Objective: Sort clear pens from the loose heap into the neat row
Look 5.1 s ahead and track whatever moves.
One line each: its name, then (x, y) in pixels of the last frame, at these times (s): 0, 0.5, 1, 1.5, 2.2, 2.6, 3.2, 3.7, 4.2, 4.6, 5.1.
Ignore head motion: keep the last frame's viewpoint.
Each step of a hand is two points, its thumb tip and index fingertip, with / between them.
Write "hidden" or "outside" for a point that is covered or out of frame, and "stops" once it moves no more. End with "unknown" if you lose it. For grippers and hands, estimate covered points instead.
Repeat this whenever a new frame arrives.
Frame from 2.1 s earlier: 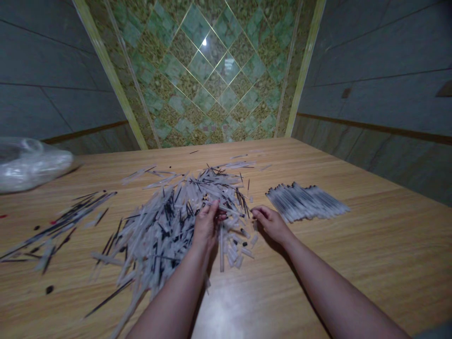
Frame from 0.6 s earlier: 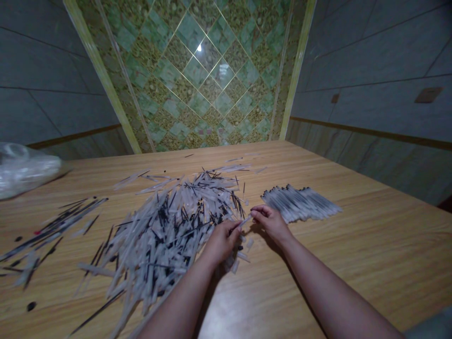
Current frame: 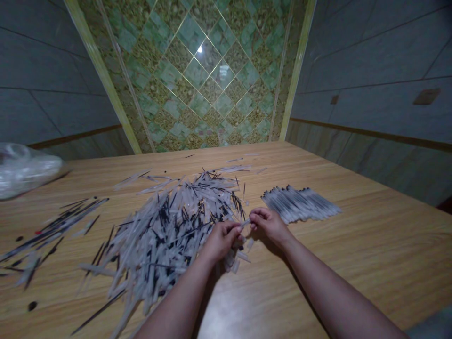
clear pen: (240, 226) (242, 228) (315, 197) hidden hidden hidden hidden hidden hidden hidden hidden
clear pen barrel: (218, 258) (218, 258) (218, 258) (218, 258) (218, 258) (218, 258) (217, 283) (214, 253) (215, 223) (199, 213) (197, 212)
thin black ink refill: hidden hidden hidden hidden (243, 213) (241, 219) (243, 217) (243, 222) (249, 220) (239, 217) (235, 220)
left hand: (244, 229)/(246, 237) (242, 226)/(247, 235) (223, 218)/(226, 214) (216, 219)/(215, 213) (220, 237)/(215, 237) (215, 221)/(211, 226) (225, 267)/(213, 256) (214, 262)/(213, 260) (223, 221)/(223, 223) (201, 206)/(200, 208) (197, 206)/(196, 207)
right hand: (250, 216)/(250, 218) (250, 217)/(248, 218) (312, 190)/(312, 189) (286, 194)/(282, 190) (250, 217)/(245, 214) (245, 223)/(241, 221) (246, 222)/(243, 220) (248, 228)/(252, 231) (257, 222)/(257, 227) (248, 221)/(245, 218) (247, 227)/(244, 225)

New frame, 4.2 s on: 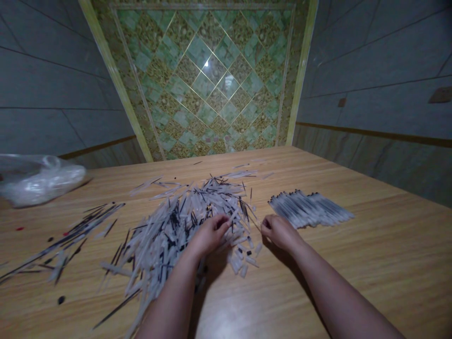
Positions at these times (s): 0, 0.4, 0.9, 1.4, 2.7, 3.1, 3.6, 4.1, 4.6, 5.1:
clear pen barrel: (223, 226) (208, 216) (206, 215) (216, 214) (218, 216) (229, 217) (233, 218) stops
thin black ink refill: (256, 224) (247, 220) (243, 224) (253, 212) hidden hidden hidden hidden hidden hidden
small black pen plug: (240, 250) (240, 250) (240, 250) (240, 250) (239, 247) (253, 216) (252, 217) (254, 220) (256, 219) (253, 217)
left hand: (231, 224)/(231, 226) (209, 210)/(209, 211) (206, 209)/(206, 211) (217, 213)/(216, 215) (218, 214)/(219, 215) (228, 217)/(227, 218) (232, 219)/(230, 218) stops
right hand: (264, 226)/(265, 231) (255, 225)/(253, 221) (254, 230)/(252, 229) (265, 210)/(265, 203) (240, 251)/(237, 251) (255, 216)/(253, 213) (255, 217)/(253, 213) (257, 215)/(253, 224) (258, 214)/(255, 224) (257, 218)/(254, 217)

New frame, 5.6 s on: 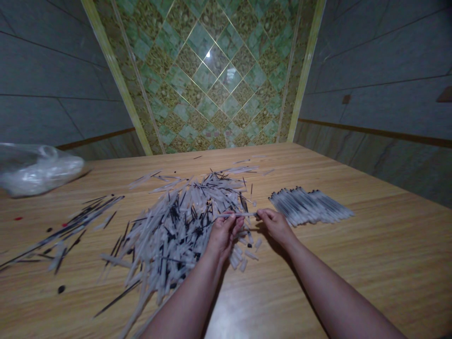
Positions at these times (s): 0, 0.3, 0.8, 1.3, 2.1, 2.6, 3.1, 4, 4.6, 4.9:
clear pen barrel: (237, 216) (237, 216) (221, 210) (217, 213) (246, 223) (244, 226) (244, 228) (334, 207) hidden hidden
clear pen barrel: hidden hidden hidden hidden hidden hidden hidden hidden (231, 237) (227, 227)
clear pen cap: hidden hidden (258, 244) (256, 242) (261, 215) (255, 223) (253, 225) hidden hidden hidden
left hand: (236, 215)/(233, 214) (236, 215)/(233, 214) (229, 210)/(225, 210) (226, 209)/(227, 206) (246, 227)/(249, 225) (247, 230)/(251, 230) (247, 229)/(246, 240) (232, 225)/(232, 230) (228, 242)/(228, 245) (229, 226)/(228, 230)
right hand: (258, 212)/(256, 217) (258, 213)/(256, 217) (255, 218)/(255, 222) (256, 244)/(258, 240) (264, 214)/(258, 213) (259, 221)/(254, 220) (258, 220)/(253, 222) (328, 200)/(327, 197) (248, 220)/(240, 214) (235, 231)/(229, 229)

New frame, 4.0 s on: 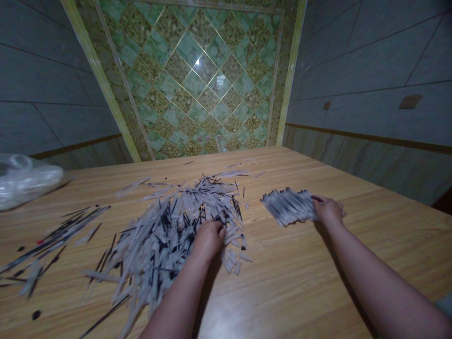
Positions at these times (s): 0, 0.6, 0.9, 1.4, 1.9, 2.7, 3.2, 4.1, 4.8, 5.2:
small black pen plug: (243, 248) (243, 248) (243, 248) (243, 248) (243, 248) (243, 248) (243, 248) (245, 214) (242, 217) (244, 217)
clear pen barrel: hidden (224, 241) (220, 231) (213, 215) (215, 217) (221, 215) (220, 218) (225, 218) stops
thin black ink refill: hidden hidden (230, 223) (235, 217) (248, 205) hidden hidden hidden hidden hidden
left hand: (225, 230)/(225, 234) (221, 247)/(222, 250) (222, 230)/(221, 234) (215, 215)/(212, 214) (217, 217)/(216, 214) (221, 218)/(220, 215) (220, 218)/(218, 214) (224, 220)/(223, 216) stops
right hand: (315, 200)/(314, 197) (241, 223)/(233, 218) (229, 235)/(223, 234) (238, 221)/(234, 220) (255, 203)/(256, 201) (252, 206)/(251, 195) (241, 234)/(241, 236) (247, 216)/(245, 213) (244, 217)/(242, 214) (246, 213)/(244, 225)

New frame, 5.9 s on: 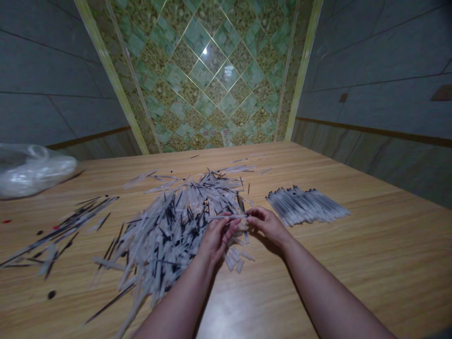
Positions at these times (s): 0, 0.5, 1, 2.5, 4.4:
left hand: (230, 219)/(230, 214) (231, 220)/(229, 216) (232, 221)/(230, 217) (232, 217)/(237, 222) (225, 215)/(227, 211)

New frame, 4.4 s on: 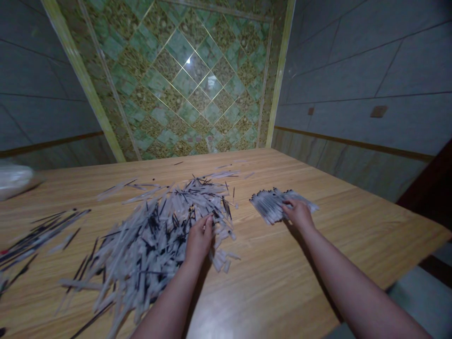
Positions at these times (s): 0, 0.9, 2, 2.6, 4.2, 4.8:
clear pen barrel: hidden hidden hidden hidden (208, 220) (214, 213)
left hand: (212, 219)/(214, 216) (216, 222)/(218, 219) (209, 227)/(210, 225) (202, 215)/(200, 215) (215, 218)/(212, 215) (209, 216)/(205, 216)

